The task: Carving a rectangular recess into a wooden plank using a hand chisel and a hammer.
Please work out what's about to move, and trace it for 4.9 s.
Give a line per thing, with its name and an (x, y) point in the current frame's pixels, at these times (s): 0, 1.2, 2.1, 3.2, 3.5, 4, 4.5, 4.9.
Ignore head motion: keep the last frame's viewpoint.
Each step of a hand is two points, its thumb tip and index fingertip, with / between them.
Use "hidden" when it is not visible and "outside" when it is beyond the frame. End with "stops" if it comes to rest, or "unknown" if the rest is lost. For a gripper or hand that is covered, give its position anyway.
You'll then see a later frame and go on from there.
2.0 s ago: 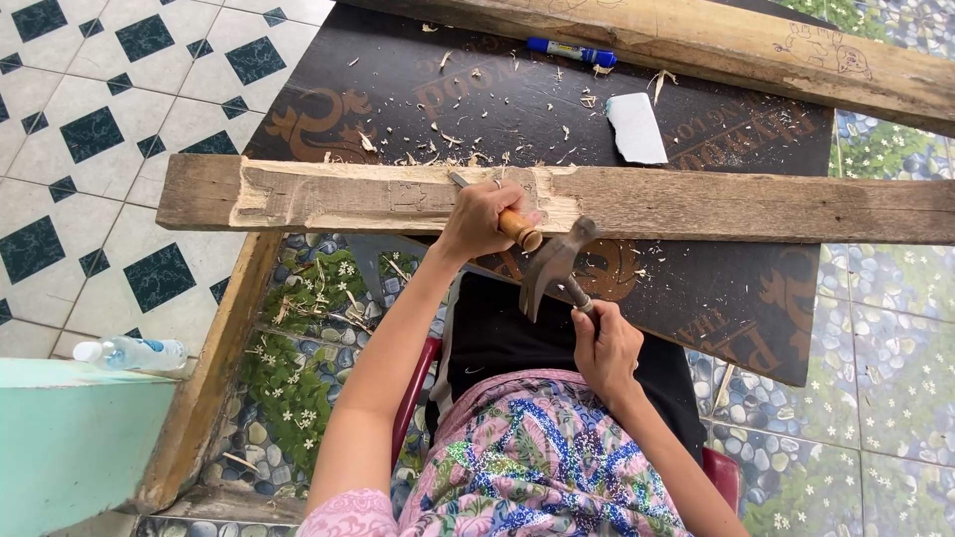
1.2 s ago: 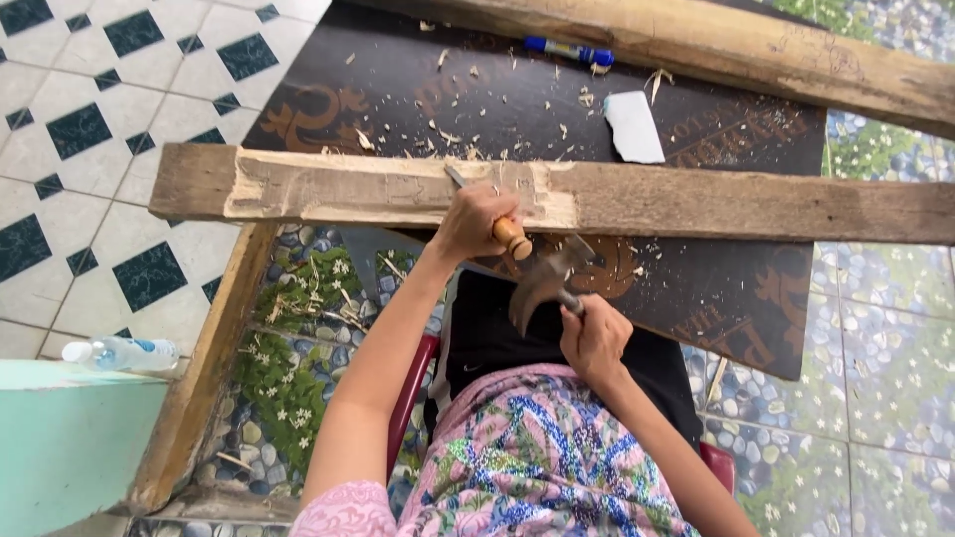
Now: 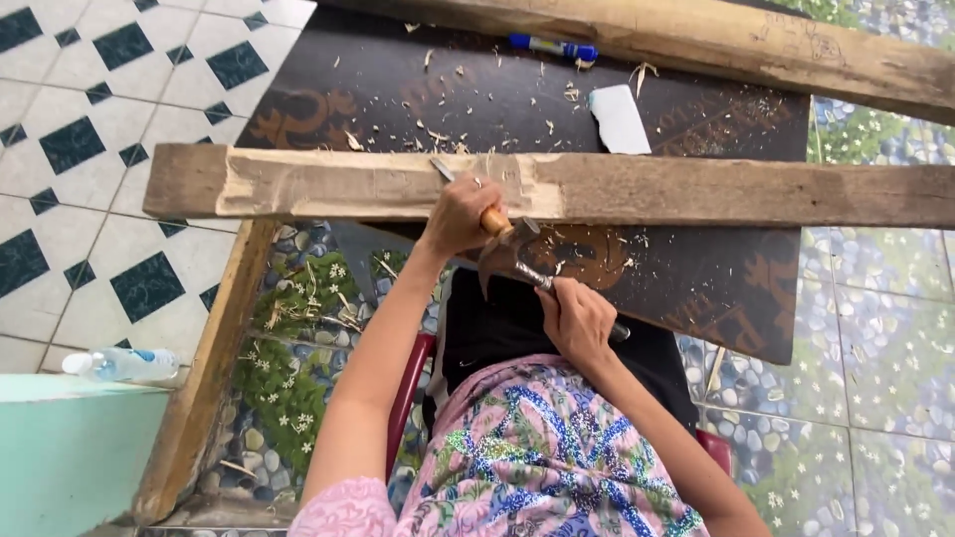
wood-handled chisel: (472, 198) (467, 197) (462, 181) (455, 175) (460, 181) (456, 172) (458, 166) (452, 174)
metal claw hammer: (537, 277) (542, 274) (532, 262) (527, 254) (529, 262) (521, 260) (522, 253) (518, 262)
left hand: (502, 209)/(490, 214) (491, 206)/(485, 209) (494, 200)/(484, 200) (486, 192)/(474, 193) (489, 197)/(476, 199) (491, 196)/(474, 189) (495, 184)/(476, 183) (491, 196)/(470, 189)
right hand: (540, 292)/(553, 294) (550, 295)/(559, 296) (537, 277)/(551, 283) (531, 271)/(542, 274) (534, 279)/(545, 282) (525, 277)/(541, 283) (522, 268)/(541, 275) (524, 280)/(537, 285)

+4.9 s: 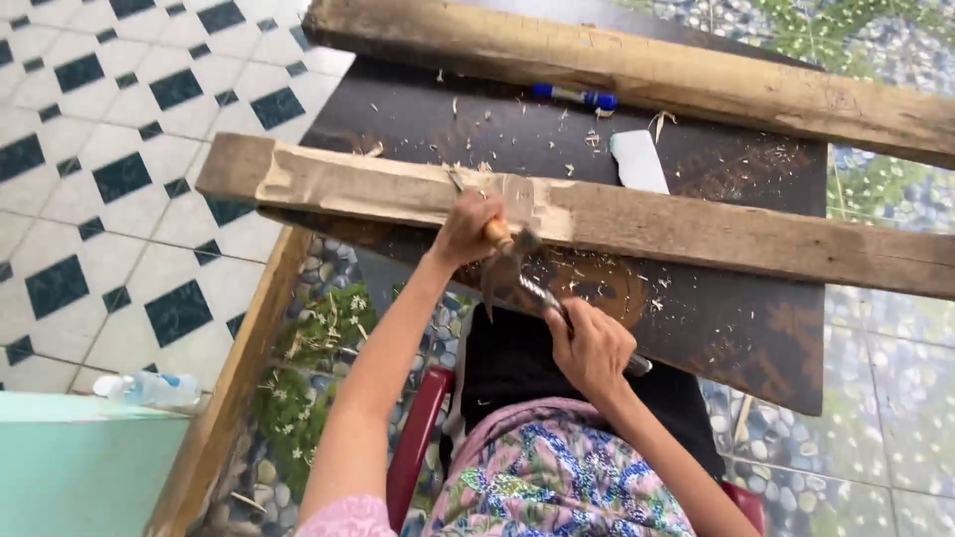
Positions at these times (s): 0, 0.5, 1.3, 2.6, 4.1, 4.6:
wood-handled chisel: (479, 209) (478, 197) (479, 186) (413, 178) (407, 165) (379, 199)
metal claw hammer: (543, 295) (545, 280) (554, 257) (577, 290) (631, 283) (676, 263)
wooden plank with carved recess: (606, 219) (606, 219) (606, 219) (606, 219) (619, 177) (608, 176)
left hand: (516, 230)/(496, 223) (509, 222)/(498, 215) (509, 204)/(493, 205) (402, 153)/(408, 177) (415, 142)/(408, 166) (375, 183)/(374, 208)
right hand: (548, 312)/(562, 318) (554, 300)/(565, 315) (560, 279)/(576, 294) (589, 311)/(590, 316) (635, 304)/(633, 316) (677, 284)/(663, 301)

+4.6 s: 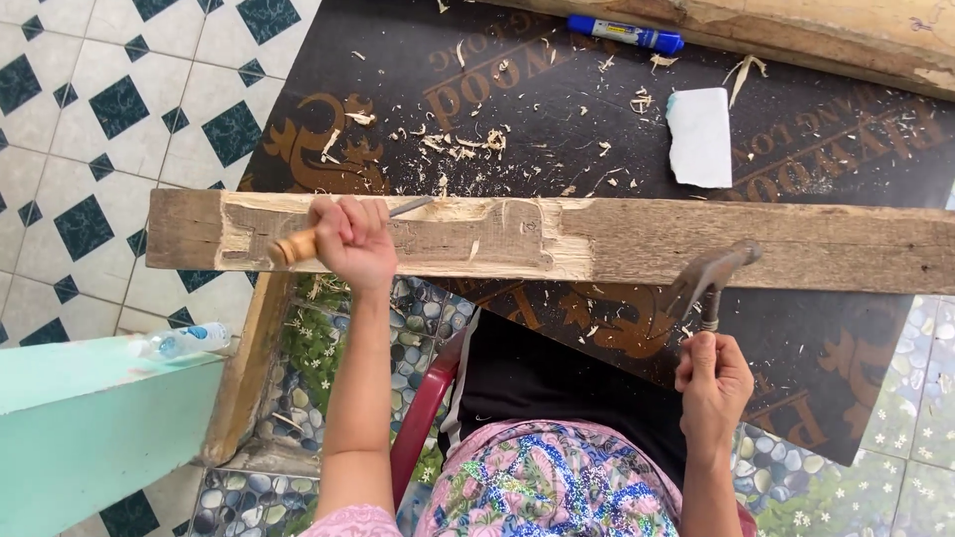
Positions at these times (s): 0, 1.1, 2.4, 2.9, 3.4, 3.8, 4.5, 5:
wood-handled chisel: (349, 230) (384, 200) (379, 195) (378, 202) (387, 208) (429, 224) (591, 348) (410, 246)
metal claw hammer: (710, 307) (739, 316) (736, 317) (722, 303) (720, 317) (727, 327) (723, 318) (711, 313)
wooden plank with carved recess: (633, 242) (689, 276) stops
left hand: (341, 213)/(344, 239) (449, 207)/(436, 190) (427, 192)/(422, 191) (431, 199)/(430, 188) (435, 200)/(427, 202) (476, 216)/(469, 218) (661, 378)/(639, 358) (454, 227)/(451, 229)
right hand: (706, 335)/(685, 349) (735, 332)/(710, 351) (734, 335)/(705, 354) (719, 332)/(690, 352) (713, 343)/(688, 360) (723, 351)/(696, 369) (718, 339)/(696, 354) (705, 337)/(687, 352)

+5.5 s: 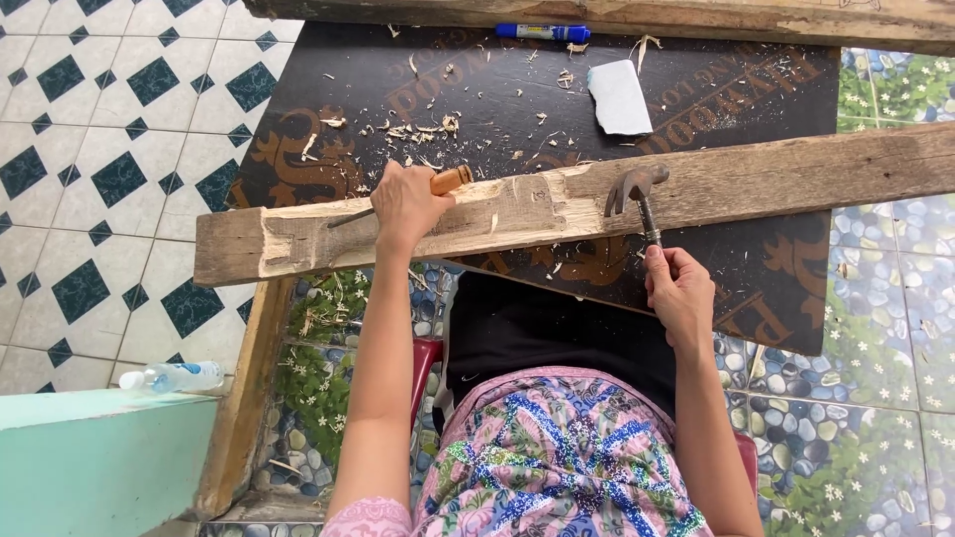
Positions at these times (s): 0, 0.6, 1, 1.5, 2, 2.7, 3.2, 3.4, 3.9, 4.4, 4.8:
wood-handled chisel: (401, 200) (367, 197) (379, 201) (443, 211) (451, 207) (461, 210) (475, 202) (543, 261) (568, 206) (539, 194) (536, 183)
left hand: (449, 200)/(435, 195) (410, 190)/(402, 184) (419, 196)/(414, 185) (503, 220)/(487, 199) (502, 206)/(488, 211) (505, 207)/(500, 206) (548, 196)/(526, 164) (607, 302)/(602, 263) (633, 238)/(621, 210) (599, 206)/(592, 181) (598, 182)/(582, 167)

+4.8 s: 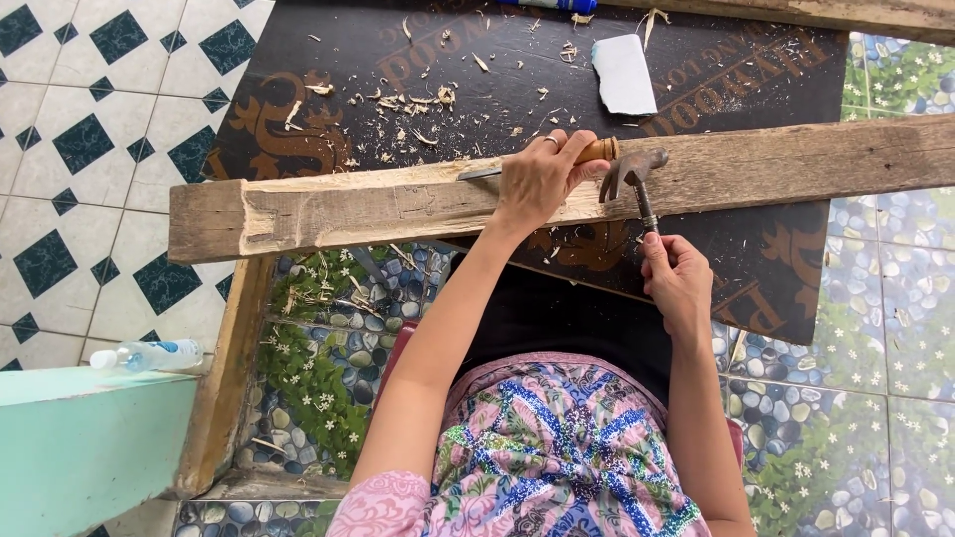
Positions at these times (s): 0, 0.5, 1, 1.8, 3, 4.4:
metal claw hammer: (646, 210) (666, 209) (662, 209) (642, 194) (634, 193) (701, 197)
left hand: (604, 164)/(587, 148) (602, 152)/(584, 133) (606, 157)/(585, 144) (595, 165)/(573, 153) (595, 161)/(573, 150) (599, 168)/(563, 163)
right hand: (649, 232)/(639, 248) (666, 230)/(653, 246) (664, 231)/(651, 248) (647, 210)/(626, 233) (642, 209)/(625, 233) (702, 219)/(674, 242)

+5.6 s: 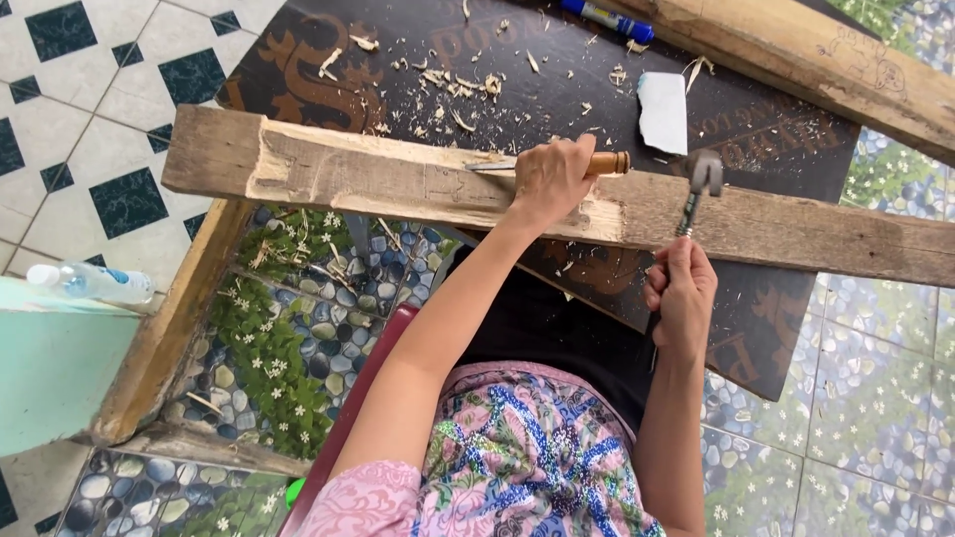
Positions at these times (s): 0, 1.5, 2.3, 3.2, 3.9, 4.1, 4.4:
wood-handled chisel: (548, 164) (541, 161) (529, 162) stops
metal claw hammer: (689, 216) (703, 231) (602, 242) (665, 227) (638, 228) (611, 225) (642, 228)
left hand: (595, 176)/(581, 166) (586, 158)/(576, 159) (578, 170)/(569, 163) (577, 185)/(569, 174) stops
right hand: (688, 239)/(662, 255) (700, 250)/(671, 267) (607, 261)/(594, 281) (657, 247)/(634, 265) (636, 246)/(616, 263) (610, 244)/(595, 265) (631, 243)/(613, 261)

